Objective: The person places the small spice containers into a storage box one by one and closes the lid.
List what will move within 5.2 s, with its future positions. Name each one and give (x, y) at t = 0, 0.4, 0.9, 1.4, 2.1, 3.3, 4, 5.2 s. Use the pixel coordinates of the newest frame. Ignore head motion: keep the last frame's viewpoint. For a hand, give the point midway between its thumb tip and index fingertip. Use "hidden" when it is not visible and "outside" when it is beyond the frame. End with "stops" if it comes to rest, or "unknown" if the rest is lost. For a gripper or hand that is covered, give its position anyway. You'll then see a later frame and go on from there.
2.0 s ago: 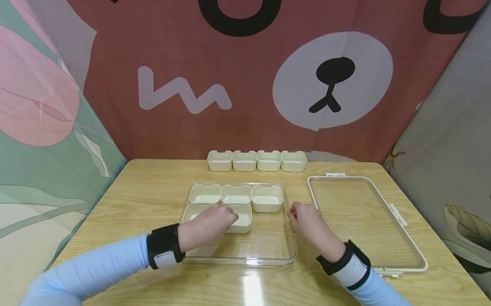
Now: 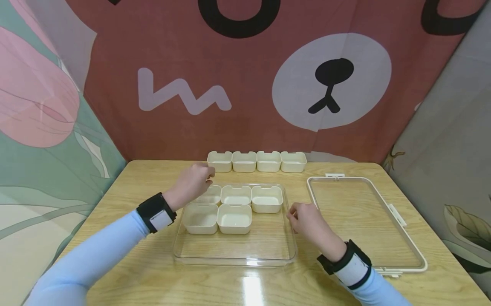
small cream spice container: (220, 162) (220, 162) (220, 162) (220, 162) (223, 162) (223, 162) (223, 162) (226, 154)
left hand: (214, 180) (212, 169) (216, 161) (218, 157) (219, 161) (220, 157) (221, 156) (220, 153)

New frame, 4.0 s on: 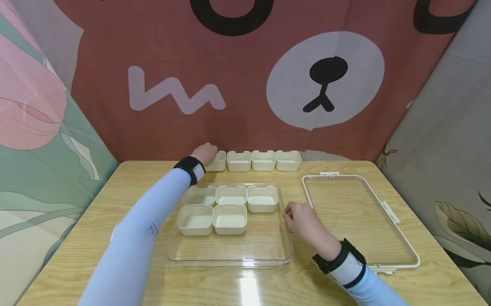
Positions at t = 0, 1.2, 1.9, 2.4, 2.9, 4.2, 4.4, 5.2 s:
small cream spice container: (218, 162) (221, 153) (225, 159) (228, 166) (236, 173) (256, 189) (260, 191) (267, 204)
left hand: (215, 156) (215, 153) (218, 164) (221, 172) (227, 180) (244, 197) (246, 199) (255, 211)

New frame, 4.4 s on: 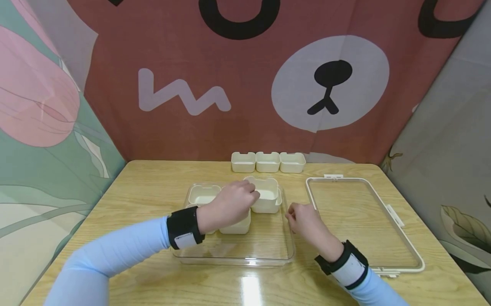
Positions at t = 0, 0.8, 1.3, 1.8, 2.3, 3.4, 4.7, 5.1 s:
small cream spice container: (263, 191) (271, 204) (273, 208) (273, 214) (273, 216) stops
left hand: (250, 199) (258, 211) (260, 215) (261, 220) (261, 222) stops

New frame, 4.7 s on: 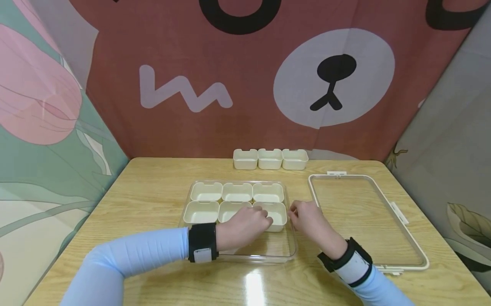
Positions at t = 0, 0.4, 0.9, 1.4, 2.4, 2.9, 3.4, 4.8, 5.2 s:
left hand: (262, 224) (263, 224) (263, 223) (263, 222) (265, 208) (257, 183) (252, 166) (248, 158) (246, 157)

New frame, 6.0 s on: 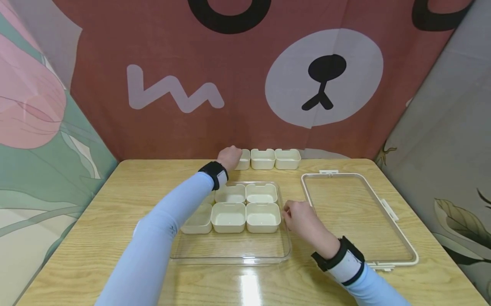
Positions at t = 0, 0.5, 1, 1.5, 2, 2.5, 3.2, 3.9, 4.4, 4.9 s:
small cream spice container: (242, 160) (243, 160) (242, 159) (240, 160) (233, 157) (227, 156) (221, 164) (209, 174) (204, 184) (200, 193)
left hand: (239, 158) (240, 159) (240, 157) (237, 156) (228, 157) (222, 159) (215, 167) (203, 180) (198, 190) (196, 201)

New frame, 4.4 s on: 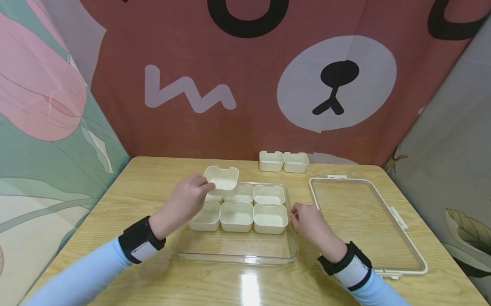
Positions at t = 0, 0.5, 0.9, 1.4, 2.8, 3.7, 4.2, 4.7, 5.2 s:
small cream spice container: (222, 181) (218, 189) (219, 198) (217, 210) (213, 231) (205, 236) (202, 236) stops
left hand: (209, 188) (208, 199) (208, 208) (205, 219) (199, 242) (189, 245) (188, 247) (180, 245) (183, 247)

